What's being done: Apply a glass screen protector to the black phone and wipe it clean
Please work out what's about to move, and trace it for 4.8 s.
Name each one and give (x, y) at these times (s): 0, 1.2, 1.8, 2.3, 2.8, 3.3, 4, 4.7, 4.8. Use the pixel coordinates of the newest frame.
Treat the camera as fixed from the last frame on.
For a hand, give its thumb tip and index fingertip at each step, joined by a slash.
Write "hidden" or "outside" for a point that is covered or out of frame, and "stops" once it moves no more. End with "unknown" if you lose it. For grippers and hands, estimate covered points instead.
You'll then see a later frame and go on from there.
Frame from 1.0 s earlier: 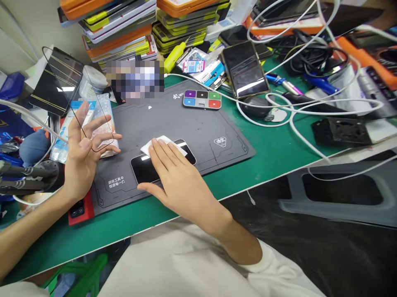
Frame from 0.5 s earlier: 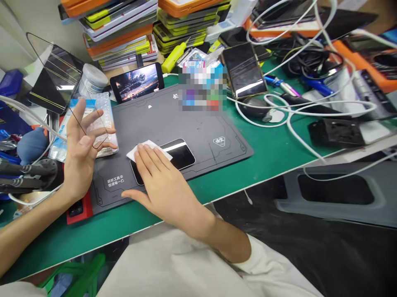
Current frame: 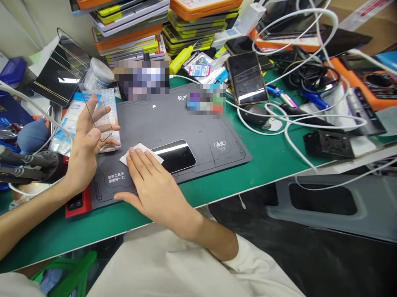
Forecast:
clear glass screen protector: (84, 83) (160, 154) (168, 157) stops
white cleaning wipe: (140, 156) (237, 128) (234, 131) stops
left hand: (99, 135)/(96, 99) (137, 174)/(157, 149) (144, 176)/(161, 147) (146, 177)/(163, 153) stops
right hand: (116, 196)/(126, 159) (204, 148)/(197, 126) (186, 163)/(185, 143) stops

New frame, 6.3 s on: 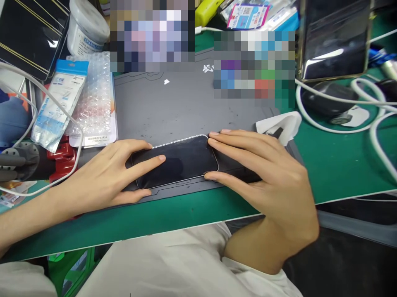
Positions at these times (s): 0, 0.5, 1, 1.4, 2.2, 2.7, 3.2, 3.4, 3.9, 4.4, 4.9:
left hand: (147, 189)/(162, 159) (147, 188)/(159, 152) (146, 188)/(160, 148) (146, 189)/(158, 142) (145, 188)/(155, 140) (143, 186)/(154, 137) (143, 186)/(150, 135) (143, 185)/(144, 130) (144, 200)/(146, 133) (146, 193)/(150, 134) (145, 187)/(146, 133)
right hand: (204, 168)/(205, 140) (202, 167)/(204, 143) (203, 167)/(203, 141) (202, 166)/(203, 143) (202, 166)/(202, 142) (200, 171)/(201, 141) (139, 207)/(134, 185) (119, 213)/(122, 180) (126, 197)/(127, 174) (134, 188)/(131, 172) (180, 167)/(165, 161)

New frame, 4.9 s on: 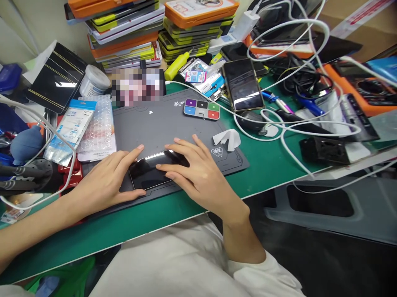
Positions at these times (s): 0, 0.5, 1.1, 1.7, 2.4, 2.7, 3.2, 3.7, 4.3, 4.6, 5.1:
white cleaning wipe: (227, 139) (227, 139) (227, 139) (225, 139) (188, 160) (197, 161) (197, 148) (178, 156) (182, 162) (179, 157) (187, 164)
right hand: (169, 171)/(157, 168) (189, 163)/(173, 160) (198, 159)/(183, 158) (221, 146)/(220, 133) (190, 167)/(179, 162) (203, 163)/(195, 157) (203, 154)/(201, 157) (184, 171)/(172, 167) (187, 176)/(176, 170) (184, 172)/(172, 164) (194, 176)/(178, 167)

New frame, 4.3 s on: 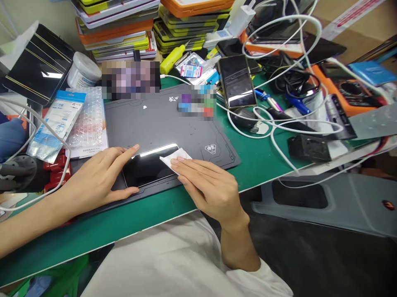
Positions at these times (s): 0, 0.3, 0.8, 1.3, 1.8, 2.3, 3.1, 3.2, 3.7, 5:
white cleaning wipe: (176, 159) (173, 154) (181, 161) (184, 159) (162, 172) (174, 164) (177, 147) (166, 148) (175, 146) (153, 152)
right hand: (180, 173)/(169, 167) (177, 169)/(165, 161) (187, 173)/(171, 164) (191, 172)/(179, 156) (169, 189)/(154, 170) (176, 178)/(168, 158) (180, 161)/(165, 143) (168, 164)/(155, 147) (179, 158)/(165, 141) (124, 194)/(141, 155)

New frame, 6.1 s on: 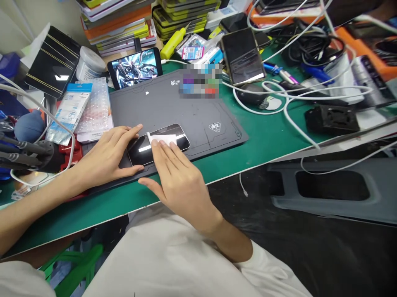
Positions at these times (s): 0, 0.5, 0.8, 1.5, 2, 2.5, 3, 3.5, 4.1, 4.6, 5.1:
white cleaning wipe: (162, 140) (175, 133) (177, 132) (178, 130) (187, 125) (192, 115) stops
left hand: (141, 166)/(143, 126) (138, 162)/(143, 138) (134, 161)/(140, 140) (131, 162)/(137, 143) (131, 162)/(139, 144) (129, 162)/(140, 143) (127, 157)/(141, 139) (129, 162)/(139, 142) (128, 163)/(140, 141) (128, 163)/(137, 143) (129, 162)/(135, 142)
right hand: (140, 176)/(151, 144) (173, 148)/(164, 127) (177, 146)/(169, 122) (175, 147)/(170, 117) (185, 138)/(186, 112) (180, 140)/(194, 102) (175, 147)/(174, 125) (176, 147)/(172, 125) (175, 147)/(172, 125) (176, 146)/(172, 127) (175, 147)/(174, 130)

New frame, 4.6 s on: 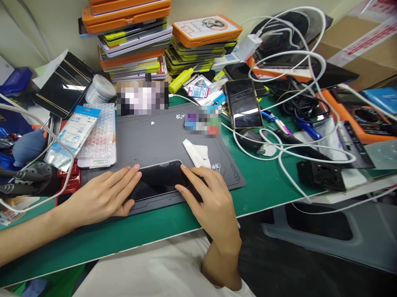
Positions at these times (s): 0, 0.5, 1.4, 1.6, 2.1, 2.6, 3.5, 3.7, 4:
clear glass screen protector: (158, 180) (157, 179) (158, 179) (158, 179) (158, 179) (158, 178) (154, 175) (144, 147) (99, 108)
left hand: (129, 195)/(141, 175) (130, 195)/(139, 174) (130, 195)/(145, 173) (130, 194)/(144, 173) (130, 194)/(145, 174) (131, 194)/(151, 174) (130, 187)/(144, 161) (116, 167)/(123, 140) (81, 133)/(105, 121)
right hand: (179, 183)/(178, 165) (178, 184)/(179, 167) (175, 186)/(179, 165) (175, 186)/(180, 167) (176, 186)/(179, 166) (176, 185)/(179, 165) (188, 181)/(199, 153) (197, 174)/(195, 153) (206, 173)/(198, 166)

